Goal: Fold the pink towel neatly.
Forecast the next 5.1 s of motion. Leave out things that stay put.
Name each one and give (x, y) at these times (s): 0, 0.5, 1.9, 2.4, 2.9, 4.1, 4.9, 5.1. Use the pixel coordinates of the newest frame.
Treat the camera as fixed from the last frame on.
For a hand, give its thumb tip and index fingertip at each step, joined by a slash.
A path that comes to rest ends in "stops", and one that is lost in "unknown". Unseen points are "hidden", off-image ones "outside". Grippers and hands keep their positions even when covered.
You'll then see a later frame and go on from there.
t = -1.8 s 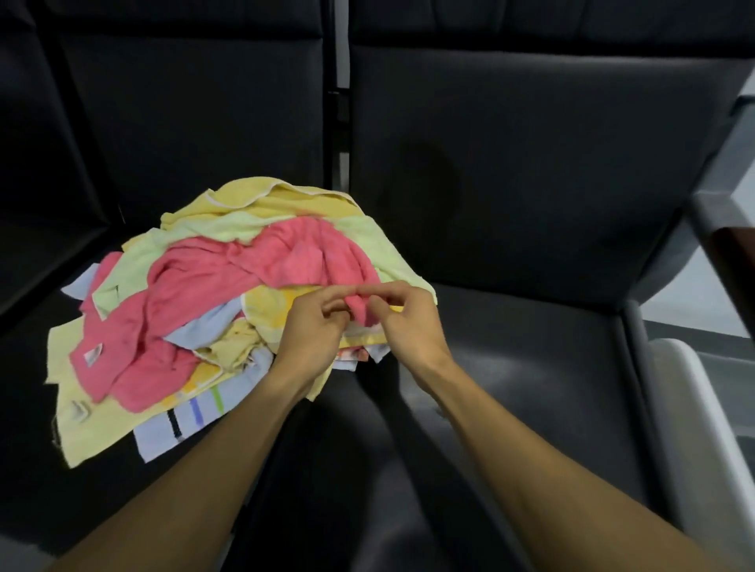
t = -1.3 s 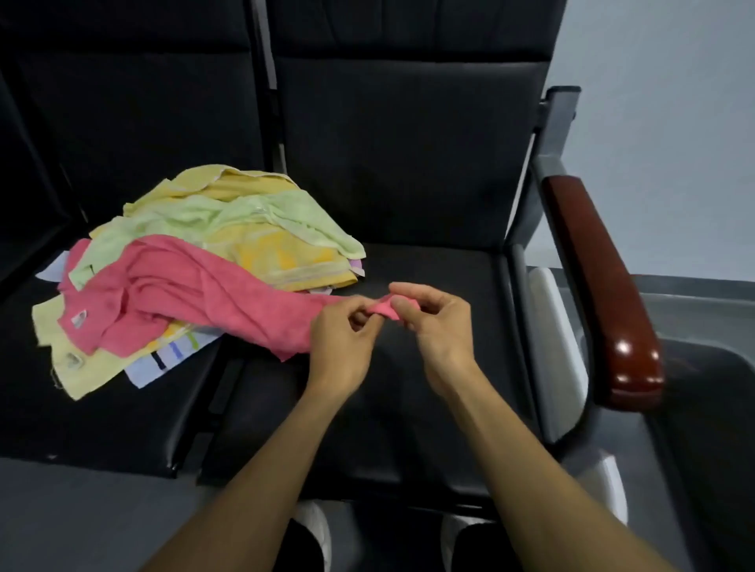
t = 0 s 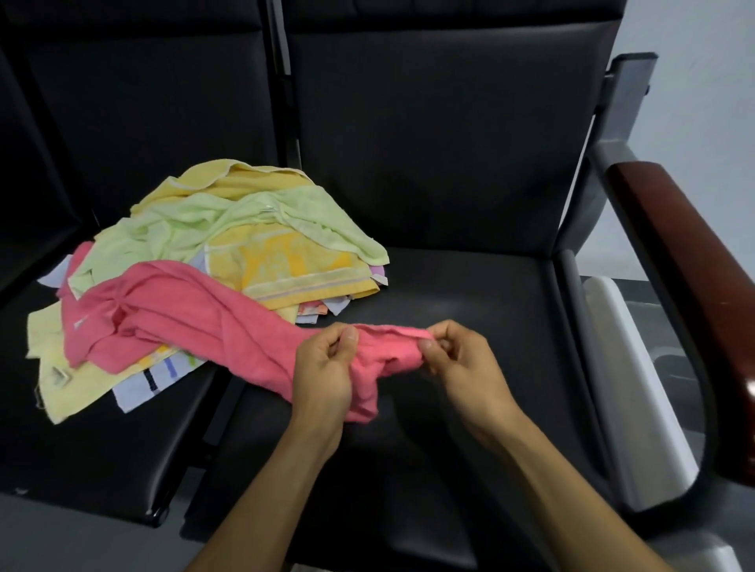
pink towel: (224, 324) (253, 358) (298, 383) (403, 390) (423, 415) (402, 396) (416, 406) (406, 397)
left hand: (351, 325)/(362, 348) (362, 318)/(365, 345) (371, 322)/(381, 351) (286, 313)/(300, 329) (389, 344)/(405, 352) (296, 321)/(298, 331) (391, 343)/(388, 368) (356, 331)/(355, 361)
right hand: (419, 339)/(414, 349) (405, 351)/(411, 374) (482, 367)/(458, 355) (530, 364)/(503, 333) (457, 358)/(471, 370) (506, 352)/(498, 348) (478, 361)/(460, 351) (487, 354)/(474, 357)

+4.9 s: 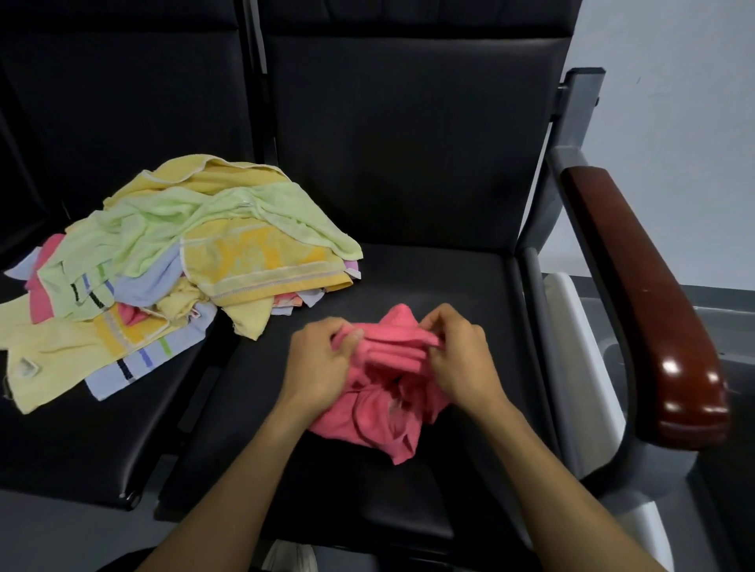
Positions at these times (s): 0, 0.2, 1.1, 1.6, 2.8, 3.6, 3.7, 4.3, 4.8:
pink towel: (380, 387) (371, 379) (382, 391) (370, 396) (366, 394) (356, 383) stops
left hand: (359, 329)/(355, 352) (326, 318)/(325, 346) (379, 348)/(381, 336) (364, 333)/(368, 328) (353, 352)/(359, 344) (262, 333)/(265, 325) (260, 332)/(263, 324) (253, 331)/(257, 322) (247, 327)/(248, 315)
right hand: (439, 346)/(422, 337) (447, 339)/(435, 342) (391, 326)/(385, 322) (371, 331)/(364, 319) (365, 363)/(391, 377) (428, 353)/(468, 374) (429, 360)/(469, 376) (488, 367)/(476, 367) (476, 359)/(484, 362)

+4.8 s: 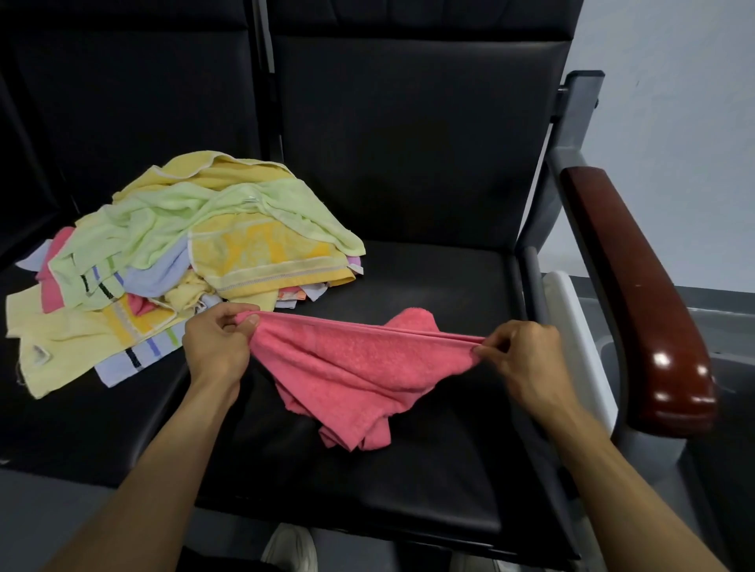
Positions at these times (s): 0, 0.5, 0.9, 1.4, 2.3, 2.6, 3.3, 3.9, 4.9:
pink towel: (357, 372) (356, 368) (366, 366) (391, 322) (382, 421) (390, 471) (385, 427) (393, 448) (387, 456)
left hand: (253, 318)/(254, 306) (251, 314)/(248, 303) (256, 307)/(248, 301) (191, 198)/(193, 185) outside (173, 252)/(183, 252) (288, 292)/(287, 298) (378, 335)/(373, 340) (385, 366)/(375, 359)
right hand: (475, 351)/(483, 355) (476, 339)/(478, 327) (500, 313)/(497, 316) (627, 195)/(617, 206) outside (628, 263)/(611, 272) (493, 299)/(488, 305) (411, 322)/(413, 331) (410, 358)/(387, 331)

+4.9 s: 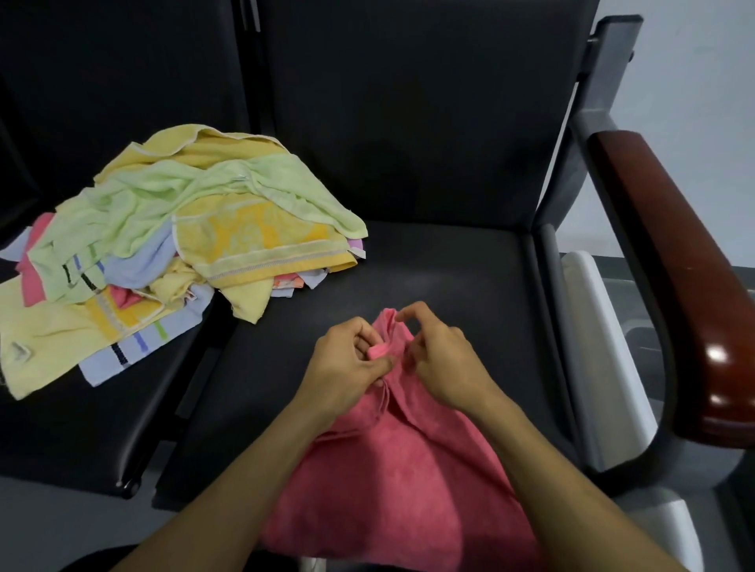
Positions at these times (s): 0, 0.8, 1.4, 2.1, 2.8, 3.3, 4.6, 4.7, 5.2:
pink towel: (395, 460) (391, 465) (391, 463) (389, 463) (370, 452) (374, 444) (376, 376) (377, 441) (389, 453)
left hand: (390, 361)/(380, 353) (391, 368)/(377, 358) (388, 369)/(377, 358) (383, 368)/(371, 358) (313, 339)/(315, 331) (327, 322)/(328, 322) (117, 64)/(141, 71) (117, 74)/(146, 84) (331, 294)/(340, 297)
right hand: (419, 351)/(393, 322) (391, 355)/(391, 336) (394, 357)/(388, 333) (388, 358)/(377, 346) (408, 348)/(414, 357) (420, 329)/(434, 335) outside/(717, 71) (739, 7)/(728, 68) (468, 289)/(466, 298)

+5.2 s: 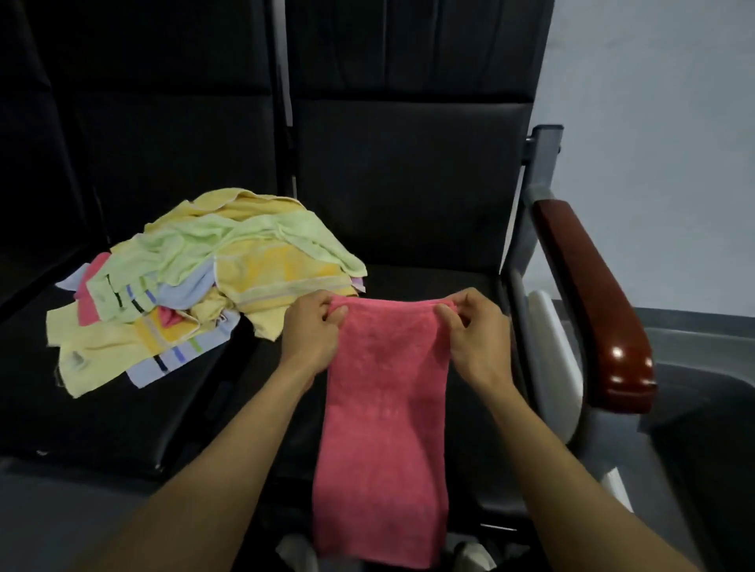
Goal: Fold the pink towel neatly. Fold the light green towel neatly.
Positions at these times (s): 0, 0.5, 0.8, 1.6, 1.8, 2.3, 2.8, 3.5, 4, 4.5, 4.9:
pink towel: (383, 427) (383, 424) (380, 414) (385, 402) (385, 402) (387, 392) (384, 388) (389, 377) (412, 297) (413, 292) (416, 291)
left hand: (342, 307)/(348, 309) (351, 320)/(356, 328) (357, 303)/(356, 330) (348, 381)/(365, 344) (355, 386)/(364, 353) (354, 400)/(361, 353) (374, 372)/(370, 339) (380, 373)/(372, 339) (404, 292)/(398, 267) (382, 304)/(373, 273) (299, 281)/(299, 256)
right hand: (441, 302)/(440, 309) (433, 323)/(437, 331) (432, 309)/(432, 334) (422, 385)/(407, 346) (415, 389)/(411, 352) (421, 412)/(416, 354) (382, 374)/(386, 348) unknown

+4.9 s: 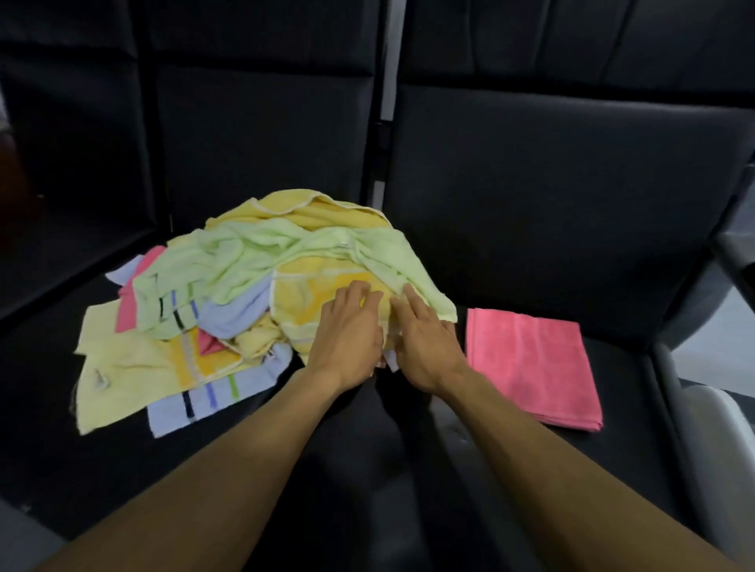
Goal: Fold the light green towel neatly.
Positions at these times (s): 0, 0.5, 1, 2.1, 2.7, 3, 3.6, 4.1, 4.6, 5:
light green towel: (295, 244) (299, 245) (326, 318) (331, 324) (335, 321) (338, 325) (329, 327) (325, 370) (333, 410) (359, 432)
left hand: (377, 328)/(381, 294) (381, 321)/(391, 270) (537, 406)/(542, 413) (445, 429)/(455, 425) (488, 436)/(478, 451) (488, 434)/(481, 453) (508, 454)/(495, 463) (526, 464)/(519, 470) (521, 462)/(512, 462) (514, 466)/(512, 464)
right hand: (392, 347)/(394, 295) (414, 317)/(407, 315) (565, 417)/(565, 440) (542, 443)/(549, 469) (532, 439)/(536, 462) (520, 436)/(510, 440) (538, 464)/(544, 480) (528, 472)/(536, 491) (529, 469)/(545, 502) (517, 473)/(524, 477)

